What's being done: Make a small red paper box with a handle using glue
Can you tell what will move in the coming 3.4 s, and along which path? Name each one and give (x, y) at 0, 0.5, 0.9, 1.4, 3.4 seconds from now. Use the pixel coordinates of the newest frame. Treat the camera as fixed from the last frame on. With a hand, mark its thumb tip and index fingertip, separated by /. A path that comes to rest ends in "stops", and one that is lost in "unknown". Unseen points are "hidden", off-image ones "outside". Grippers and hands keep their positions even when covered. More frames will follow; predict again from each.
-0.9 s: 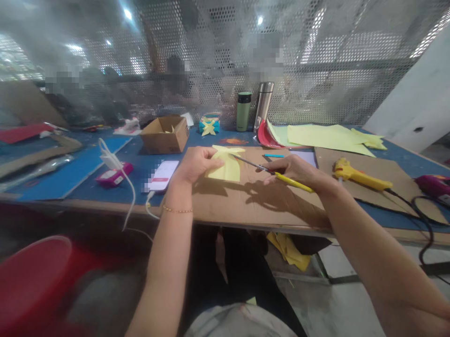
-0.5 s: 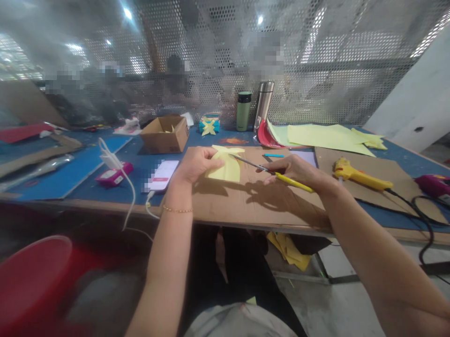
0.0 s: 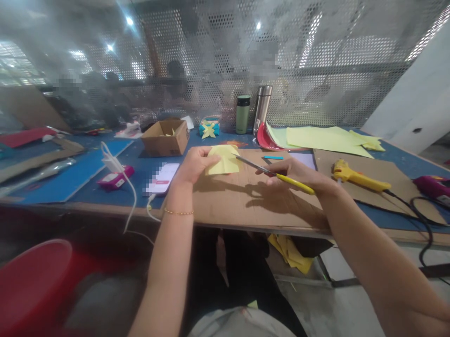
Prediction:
yellow paper piece: (224, 160) (221, 150) (218, 142) (220, 142) (230, 148)
yellow-handled scissors: (274, 174) (256, 172) stops
right hand: (262, 185)/(259, 182) (239, 177)/(242, 184) (236, 177)/(238, 181) (237, 176)/(238, 180) (237, 174)/(239, 176)

